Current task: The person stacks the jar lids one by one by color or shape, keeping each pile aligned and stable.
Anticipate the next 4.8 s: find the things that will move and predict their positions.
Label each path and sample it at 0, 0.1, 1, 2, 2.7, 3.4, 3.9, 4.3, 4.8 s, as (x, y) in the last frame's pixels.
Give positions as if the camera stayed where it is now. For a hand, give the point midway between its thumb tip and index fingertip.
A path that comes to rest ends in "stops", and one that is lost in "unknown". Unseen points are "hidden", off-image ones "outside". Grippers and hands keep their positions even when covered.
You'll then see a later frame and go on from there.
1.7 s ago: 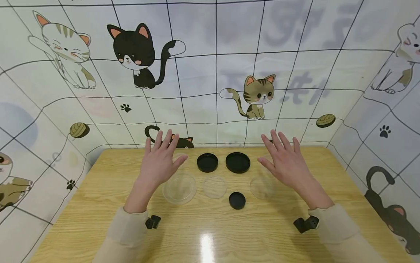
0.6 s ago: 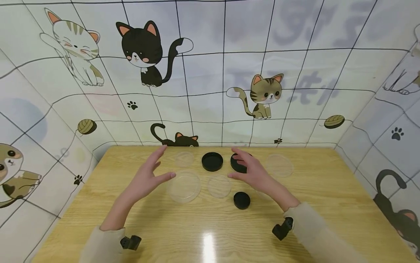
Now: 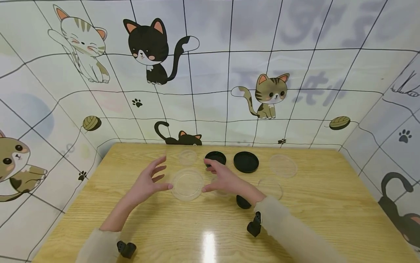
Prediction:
large clear ridged lid: (188, 185) (188, 185) (188, 184) (188, 183) (203, 192) (215, 213) (217, 219) stops
left hand: (172, 171) (172, 173) (176, 181) (177, 184) (190, 193) (200, 214) (203, 218) (205, 219) (206, 219)
right hand: (206, 173) (204, 175) (203, 181) (202, 182) (218, 192) (231, 214) (234, 218) stops

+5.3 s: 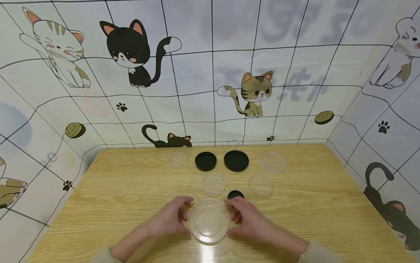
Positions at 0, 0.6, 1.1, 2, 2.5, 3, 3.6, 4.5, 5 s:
left hand: (194, 217) (207, 186) (224, 171) (250, 161) (260, 158) (264, 158) (269, 158) (270, 161) (271, 157)
right hand: (228, 217) (246, 193) (268, 174) (288, 163) (288, 161) (289, 163) (286, 165) (287, 165) (290, 160)

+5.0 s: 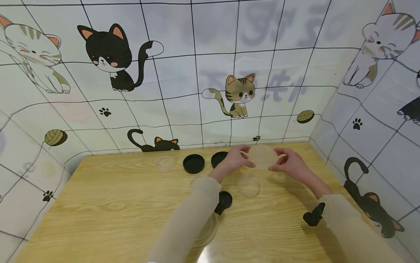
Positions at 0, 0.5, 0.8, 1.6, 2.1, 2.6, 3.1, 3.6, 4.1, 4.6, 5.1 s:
wide clear smooth lid: (262, 156) (251, 158) (239, 165) (205, 197) (195, 215) (194, 220) stops
left hand: (256, 156) (245, 158) (231, 165) (198, 200) (187, 217) (185, 223) (186, 224) (185, 224) (186, 224) (180, 200) (189, 182)
right hand: (275, 159) (265, 160) (252, 166) (221, 196) (209, 213) (207, 218) (206, 218) (205, 218) (205, 217) (212, 191) (215, 177)

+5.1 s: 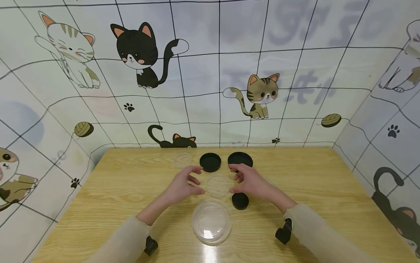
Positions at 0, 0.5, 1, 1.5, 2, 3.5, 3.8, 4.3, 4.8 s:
medium clear lid: (217, 186) (217, 186) (217, 186) (217, 184) (212, 191) (207, 220) stops
left hand: (206, 180) (210, 183) (212, 185) (212, 183) (206, 192) (202, 221) (201, 221) (200, 218) (205, 200)
right hand: (232, 178) (228, 184) (226, 185) (226, 183) (221, 192) (217, 220) (216, 220) (218, 216) (237, 199)

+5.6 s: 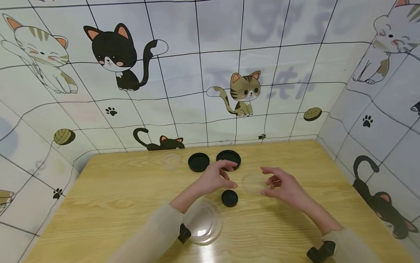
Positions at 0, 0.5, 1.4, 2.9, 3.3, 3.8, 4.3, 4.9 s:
medium clear lid: (254, 184) (254, 184) (255, 183) (218, 195) (199, 209) (195, 217) stops
left hand: (240, 176) (247, 175) (251, 180) (211, 195) (193, 210) (189, 218) stops
right hand: (263, 180) (267, 183) (264, 183) (226, 194) (208, 208) (204, 215) stops

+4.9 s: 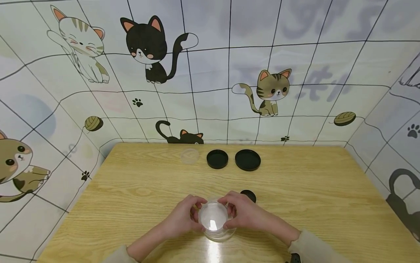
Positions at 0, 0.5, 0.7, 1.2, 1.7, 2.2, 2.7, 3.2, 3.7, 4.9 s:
left hand: (208, 216) (209, 216) (208, 216) (208, 216) (194, 184) (181, 155) (181, 154) (181, 153) (184, 154) (186, 157)
right hand: (223, 216) (223, 216) (223, 216) (223, 215) (215, 181) (206, 152) (197, 149) (198, 149) (198, 153) (197, 155)

